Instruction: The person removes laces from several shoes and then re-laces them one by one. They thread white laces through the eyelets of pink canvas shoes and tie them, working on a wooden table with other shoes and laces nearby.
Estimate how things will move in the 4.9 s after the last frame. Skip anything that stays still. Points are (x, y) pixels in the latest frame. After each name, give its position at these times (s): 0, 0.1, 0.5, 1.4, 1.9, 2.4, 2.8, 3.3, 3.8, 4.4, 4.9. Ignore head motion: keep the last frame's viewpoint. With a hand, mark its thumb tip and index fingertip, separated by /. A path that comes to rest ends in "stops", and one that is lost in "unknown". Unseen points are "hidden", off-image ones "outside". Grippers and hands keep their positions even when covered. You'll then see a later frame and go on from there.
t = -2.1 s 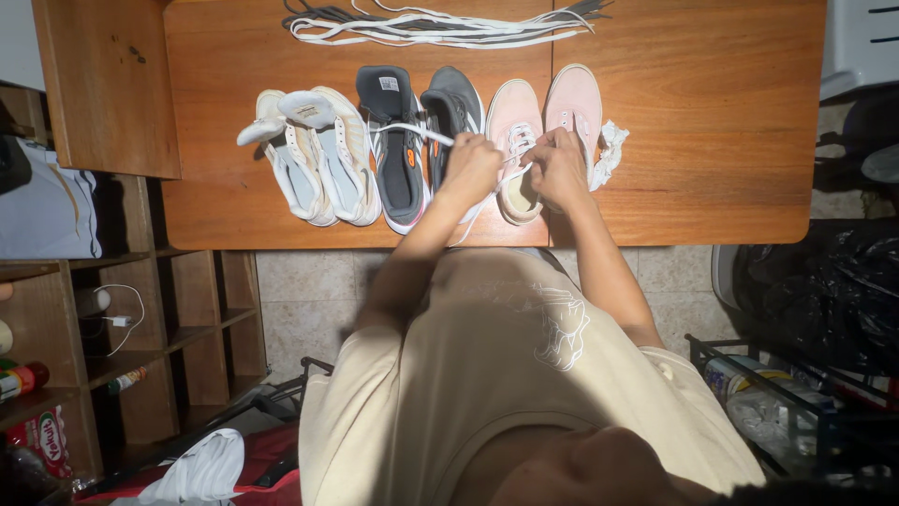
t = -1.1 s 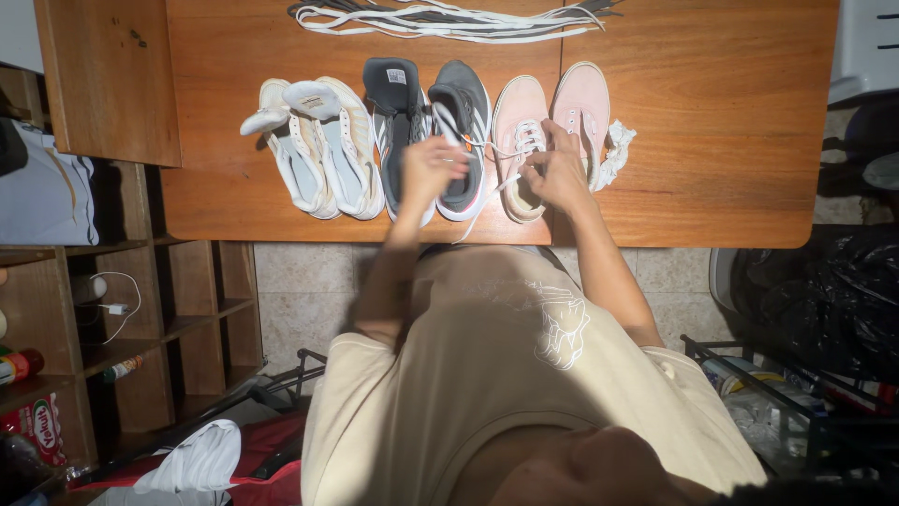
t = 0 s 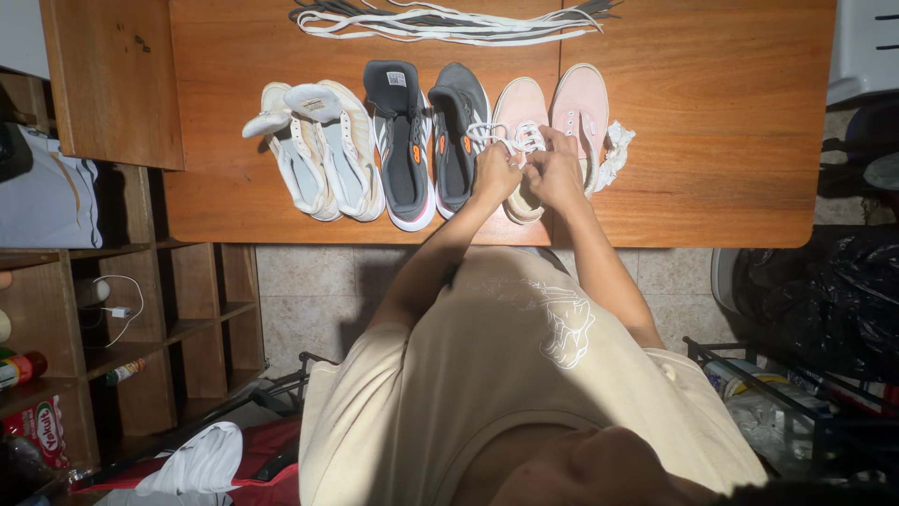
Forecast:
white shoelace: (515, 139) (516, 138) (520, 141) (558, 154) (557, 159) (544, 153) (557, 147) (568, 148) (543, 145) (534, 155) (542, 156)
left hand: (515, 160)/(508, 158) (515, 161)/(508, 158) (521, 169)/(515, 154) (526, 164)/(511, 155) (521, 190)/(509, 161) (547, 154)/(553, 143) (536, 149)/(550, 132) (551, 155)/(562, 155) (543, 142)/(536, 134) (535, 178)/(545, 165) (528, 172)/(525, 164)
right hand: (526, 171)/(527, 162) (527, 170)/(528, 162) (533, 169)/(533, 164) (709, 157)/(700, 157) (705, 157)/(694, 160) (556, 162)/(560, 138) (593, 137)/(588, 134) (601, 123)/(601, 110) (559, 163)/(558, 146) (539, 182)/(537, 162) (552, 165)/(551, 157)

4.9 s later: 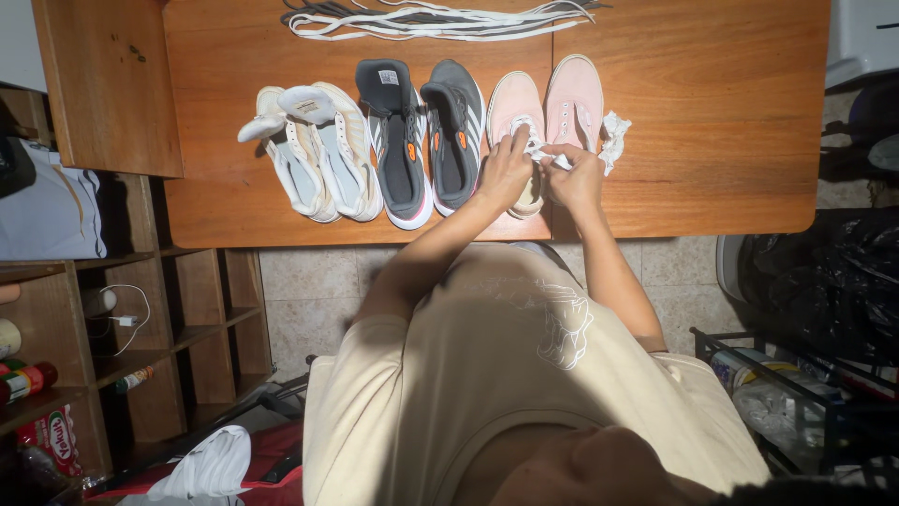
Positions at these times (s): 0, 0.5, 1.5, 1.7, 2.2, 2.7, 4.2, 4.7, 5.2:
white shoelace: (442, 13) (442, 13) (442, 13) (442, 13) (442, 13) (442, 13) outside outside (567, 18)
left hand: (522, 167)/(519, 159) (515, 162)/(518, 153) (516, 156)/(523, 141) (514, 158)/(527, 145) (525, 170)/(516, 133) (505, 151)/(514, 128) (474, 16)/outside outside (533, 20)/(534, 10)
right hand: (546, 159)/(544, 151) (535, 182)/(529, 167) (521, 194)/(516, 193) (515, 189)/(515, 187) (584, 154)/(591, 132) (582, 157)/(584, 135) (599, 127)/(596, 117) (613, 100)/(611, 91) (609, 25)/(600, 25)

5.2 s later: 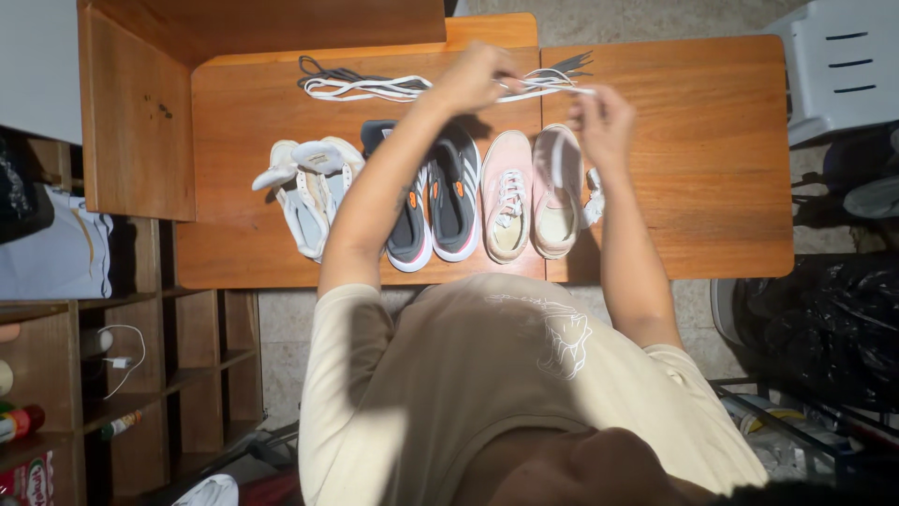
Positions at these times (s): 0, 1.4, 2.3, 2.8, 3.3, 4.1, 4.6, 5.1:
white shoelace: (545, 89) (536, 108) (572, 107) (541, 106) stops
left hand: (519, 88)/(520, 79) (425, 95)/(429, 92) (545, 65)/(558, 43) (547, 177)/(552, 170) (534, 166)/(548, 154) (530, 164)/(540, 161) (535, 167)/(544, 162) (553, 190)/(541, 171)
right hand: (586, 92)/(578, 91) (620, 116)/(610, 116) (580, 159)/(577, 158) (577, 161)/(578, 157) (566, 166)/(569, 160) (563, 174)/(569, 167) (557, 179)/(561, 171) (559, 184)/(564, 172)

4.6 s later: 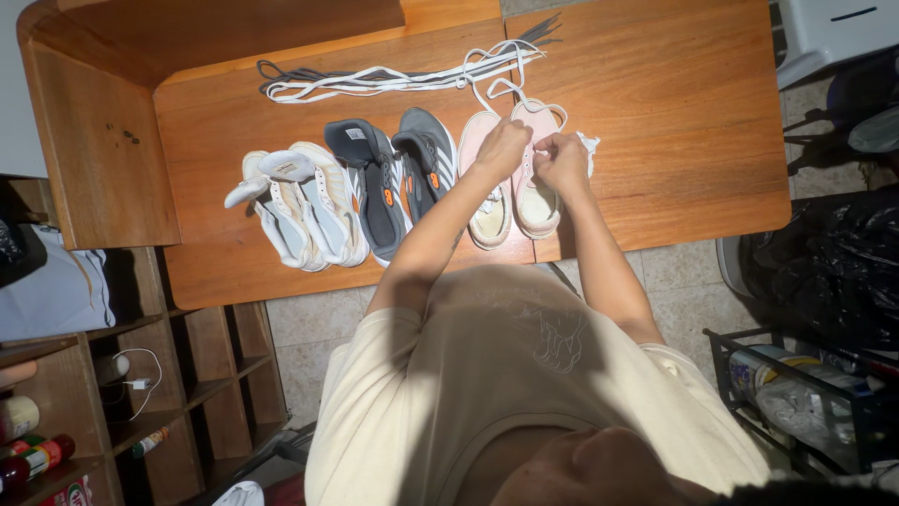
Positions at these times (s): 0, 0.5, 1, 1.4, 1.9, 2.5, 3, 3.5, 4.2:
left hand: (515, 146)/(523, 140) (535, 168)/(522, 150) (526, 165)/(523, 150) (524, 161)/(523, 142) stops

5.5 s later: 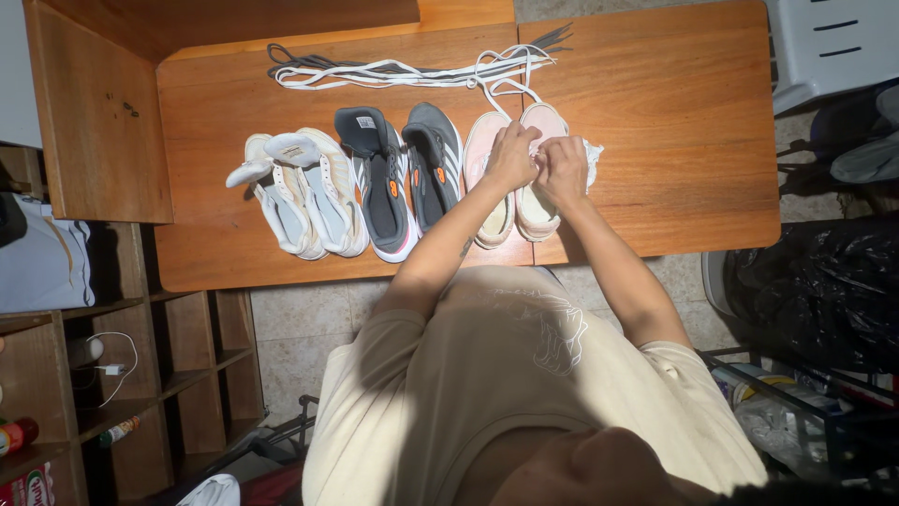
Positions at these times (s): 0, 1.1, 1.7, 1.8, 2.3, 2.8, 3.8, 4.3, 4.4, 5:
white shoelace: (507, 84) (518, 93) (525, 92) (526, 94) (527, 125) (529, 160) (542, 164) (572, 141) (580, 127) (634, 93)
left hand: (534, 160)/(539, 135) (542, 156)/(546, 151) (510, 111)/(488, 90) (511, 95)/(495, 77) (546, 82)/(564, 54) (536, 112)/(532, 103) (536, 117)/(526, 105) (531, 115)/(524, 100) (525, 116)/(533, 98) (520, 133)/(551, 119)
right hand: (543, 156)/(543, 152) (552, 144)/(551, 142) (545, 156)/(543, 159) (541, 159)/(540, 161) (543, 157)/(540, 158) (549, 155)/(546, 157) (574, 165)/(569, 166) (673, 142)/(673, 149) (671, 74)/(670, 79) outside

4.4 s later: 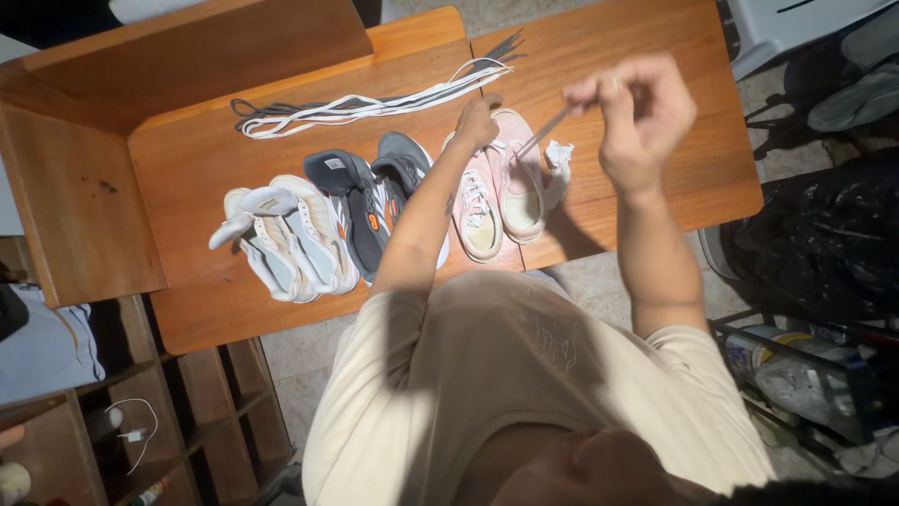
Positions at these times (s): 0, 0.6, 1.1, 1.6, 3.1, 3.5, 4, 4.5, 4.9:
white shoelace: (534, 141) (572, 107) (552, 120) (526, 205) (479, 161) (495, 161) (528, 148) (538, 94) (535, 131)
left hand: (496, 123)/(501, 104) (492, 141)/(520, 123) (493, 145)/(518, 122) (513, 173)/(500, 150) (408, 165)/(407, 168) (362, 155)/(363, 158) (514, 154)/(535, 129) (522, 90)/(531, 79) (519, 164)/(524, 148)
right hand: (613, 79)/(613, 84) outside (658, 3)/(642, 31) (531, 174)/(535, 156) (517, 179)/(519, 174) (637, 132)/(638, 128) (566, 145)/(558, 134) (604, 162)/(608, 163) (544, 157)/(542, 157)

